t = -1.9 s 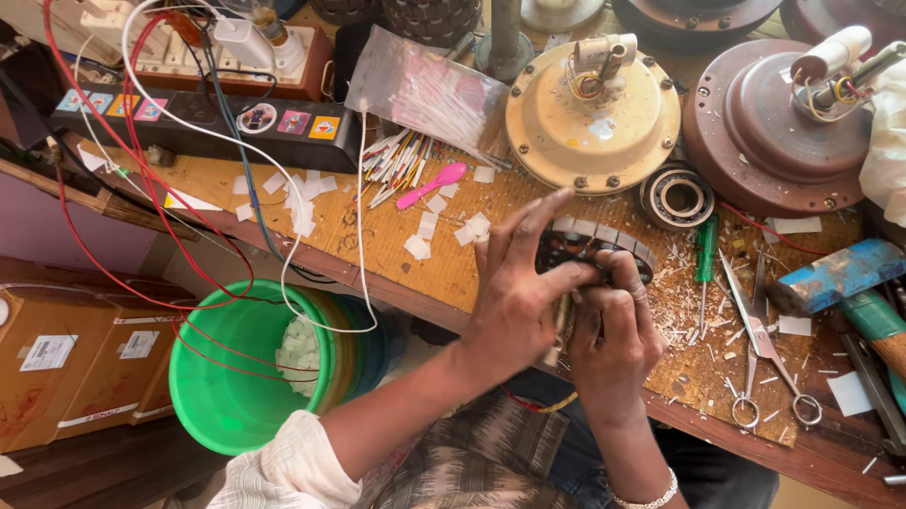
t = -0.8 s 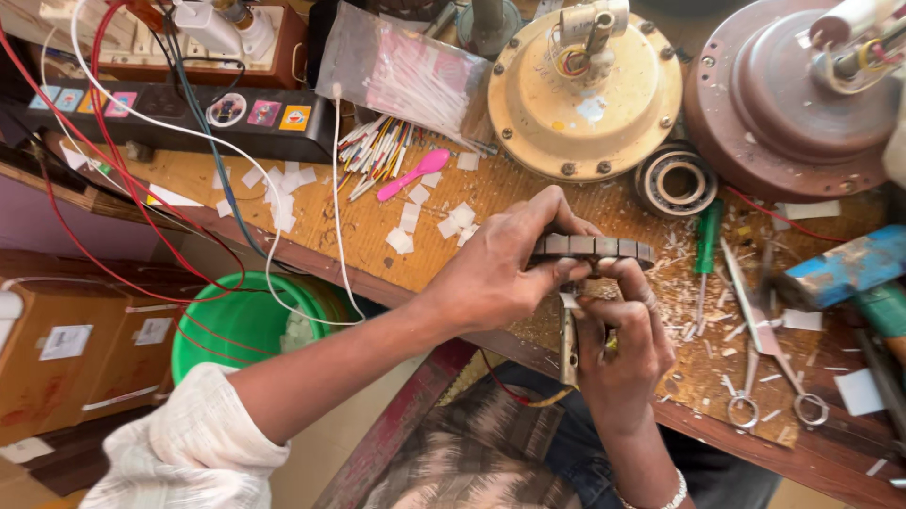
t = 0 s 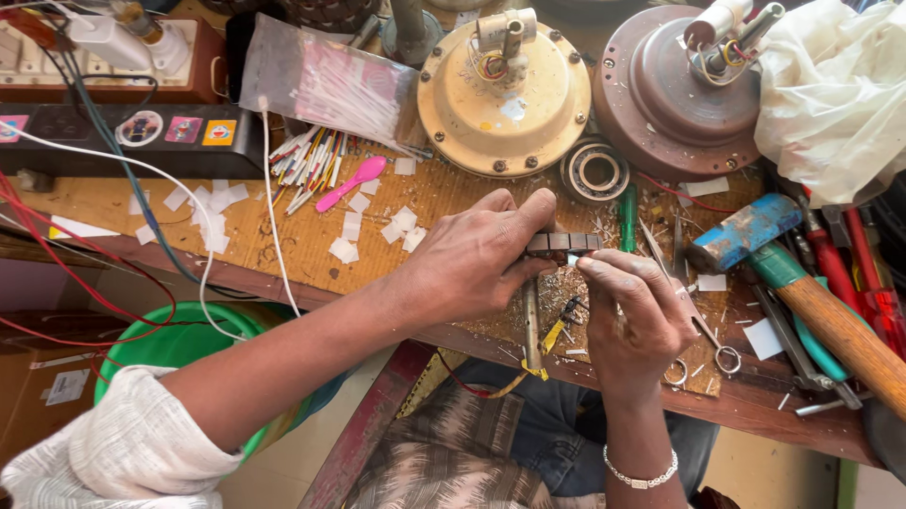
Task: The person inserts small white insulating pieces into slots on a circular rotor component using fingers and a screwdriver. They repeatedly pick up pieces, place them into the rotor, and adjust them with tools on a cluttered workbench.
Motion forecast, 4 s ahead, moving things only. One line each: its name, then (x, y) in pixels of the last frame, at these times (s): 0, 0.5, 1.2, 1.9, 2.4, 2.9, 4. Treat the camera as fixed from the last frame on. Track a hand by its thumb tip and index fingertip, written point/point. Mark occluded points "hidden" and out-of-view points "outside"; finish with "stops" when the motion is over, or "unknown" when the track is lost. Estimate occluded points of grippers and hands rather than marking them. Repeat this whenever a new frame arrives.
small white folded insulating piece: (573, 260) (566, 265) (561, 274) (554, 259) (557, 259) (541, 257) (557, 268)
left hand: (546, 267)/(537, 221) (548, 272)/(553, 227) (522, 286)/(541, 228) (535, 273)/(529, 250) (533, 273)/(524, 251) (533, 270)/(534, 246) (535, 279)/(533, 251)
right hand: (590, 260)/(588, 257) (588, 271)/(580, 262) (572, 278)/(580, 266) (573, 270)/(568, 260) (570, 267)/(566, 255) (560, 272)/(548, 259) (571, 273)/(568, 260)

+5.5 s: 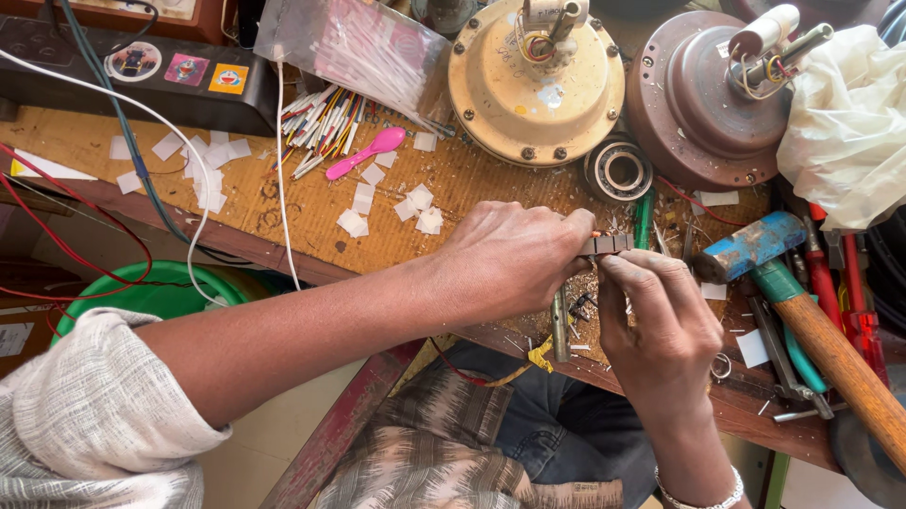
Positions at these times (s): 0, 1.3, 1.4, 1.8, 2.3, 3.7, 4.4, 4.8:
round slotted rotor with copper coils and shaft: (595, 246) (550, 256) (565, 258) (576, 239) (580, 236) (586, 233) (590, 236) (586, 245)
small white folded insulating piece: hidden (553, 160) (575, 152) (612, 273) (591, 254) (580, 250) (573, 257) (570, 261)
left hand: (563, 261)/(558, 238) (528, 264)/(572, 219) (549, 268)/(580, 235) (561, 260)/(567, 220) (565, 258)/(549, 235) (554, 251)/(549, 238) (550, 263)/(549, 250) (561, 275)/(550, 248)
right hand: (607, 269)/(611, 258) (562, 151)/(558, 140) (587, 147)/(587, 143) (618, 256)/(633, 256) (616, 262)/(610, 246) (592, 251)/(595, 246) (590, 277)/(581, 259) (593, 273)/(585, 261)

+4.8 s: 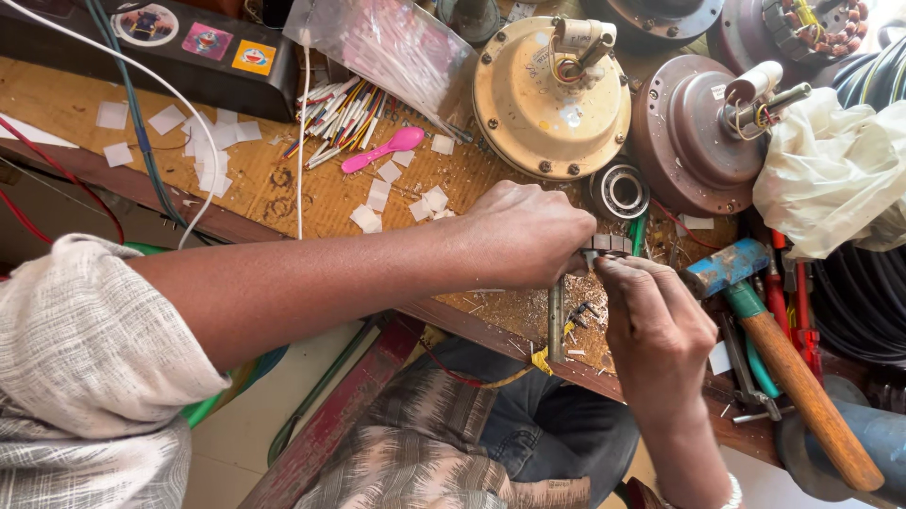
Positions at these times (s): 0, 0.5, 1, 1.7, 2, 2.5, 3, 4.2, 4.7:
round slotted rotor with copper coils and shaft: (597, 245) (603, 248) (600, 244) (587, 270) (571, 272) (556, 286) (555, 290) (551, 282) (575, 240)
small white folded insulating piece: (592, 259) (596, 262) (594, 255) (578, 279) (576, 288) hidden hidden hidden hidden
left hand: (573, 272)/(561, 246) (572, 266)/(563, 251) (576, 271)/(564, 249) (559, 285)/(562, 256) (559, 309)/(589, 242) (542, 310)/(544, 269) (549, 333)/(551, 273) (542, 311)/(540, 278) (570, 261)/(557, 220)
right hand: (611, 272)/(609, 260) (610, 274)/(610, 262) (611, 270)/(602, 263) (577, 280)/(650, 240) (567, 290)/(595, 252) (552, 308)/(590, 264) (559, 309)/(579, 278) (553, 307)/(568, 284) (593, 272)/(632, 247)

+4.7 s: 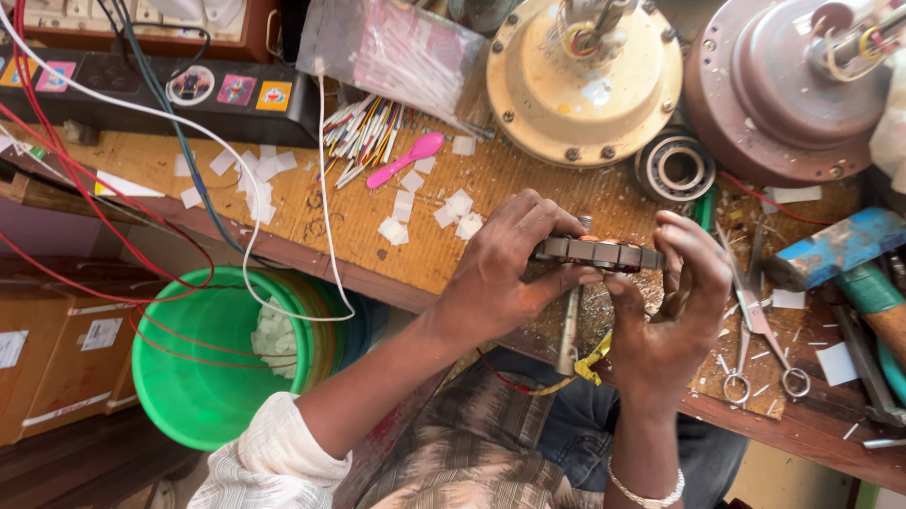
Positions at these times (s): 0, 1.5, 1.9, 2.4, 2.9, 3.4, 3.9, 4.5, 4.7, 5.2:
round slotted rotor with copper coils and shaft: (595, 253) (595, 261) (618, 272) (620, 274) (612, 272) (610, 271) (608, 268) (623, 260) (621, 260) (617, 263)
green-handled screwdriver: (704, 212) (704, 212) (826, 315) (678, 343) (658, 321) (646, 312) (643, 315) (633, 318) (627, 332) (604, 347)
left hand: (592, 276)/(574, 232) (571, 280)/(571, 240) (578, 275)/(603, 252) (606, 299)/(622, 264) (596, 296)/(607, 264) (590, 291)/(608, 267) (594, 297)/(609, 269) (599, 282)/(625, 245) (594, 282)/(624, 250) (593, 293)/(627, 257)
right hand: (614, 289)/(668, 257) (731, 256)/(693, 229) (782, 299)/(822, 273) (648, 330)/(659, 304) (646, 317)/(649, 292) (642, 314)/(648, 295) (646, 325)/(653, 299) (639, 321)/(647, 283) (610, 335)/(627, 300) (625, 331)/(626, 316)

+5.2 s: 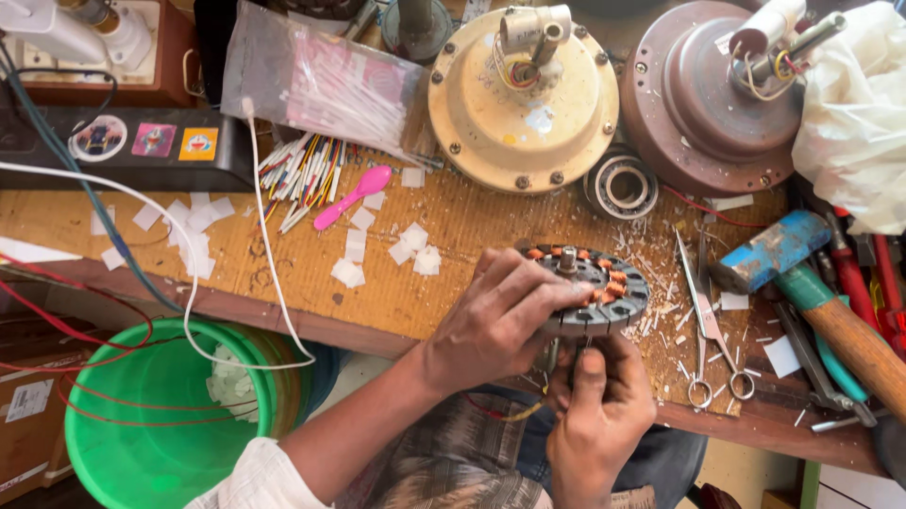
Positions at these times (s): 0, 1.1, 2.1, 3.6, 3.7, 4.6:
round slotted rotor with copper coils and shaft: (578, 288) (573, 285) (579, 288) (601, 293) stops
green-handled screwdriver: (573, 370) (598, 376) (576, 376) (574, 362) (573, 364) (586, 393)
left hand: (558, 317)/(587, 285) (552, 324)/(574, 290) (548, 316)/(582, 282) (575, 327)/(593, 293) (573, 326)/(589, 294) (562, 329)/(602, 294)
right hand: (592, 348)/(591, 329) (589, 363)/(601, 341) (579, 382)/(558, 365) (572, 368)/(568, 328) (573, 368)/(567, 327) (601, 375)/(587, 338)

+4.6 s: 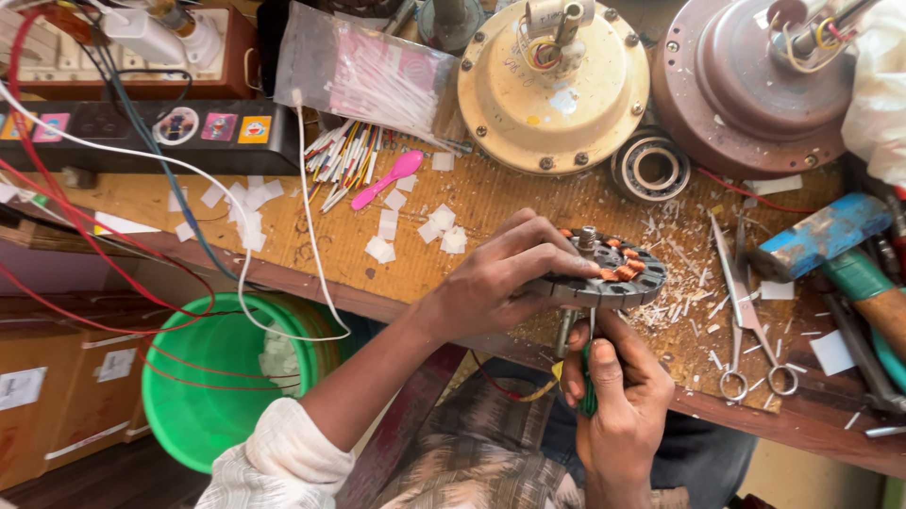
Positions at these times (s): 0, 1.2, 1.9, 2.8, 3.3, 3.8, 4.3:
green-handled screwdriver: (589, 370) (735, 426) (783, 484) (765, 501) (700, 361) (694, 343) (628, 372)
left hand: (562, 302)/(595, 264) (591, 293)/(588, 253) (555, 272)/(568, 221) (563, 271)/(607, 241) (576, 273)/(613, 241) (568, 268)/(617, 237) (589, 285)/(619, 244)
right hand: (603, 352)/(592, 318) (745, 415)/(750, 397) (856, 493)/(808, 457) (747, 490)/(738, 461) (661, 333)/(819, 347) (650, 324)/(695, 322) (603, 351)/(659, 355)

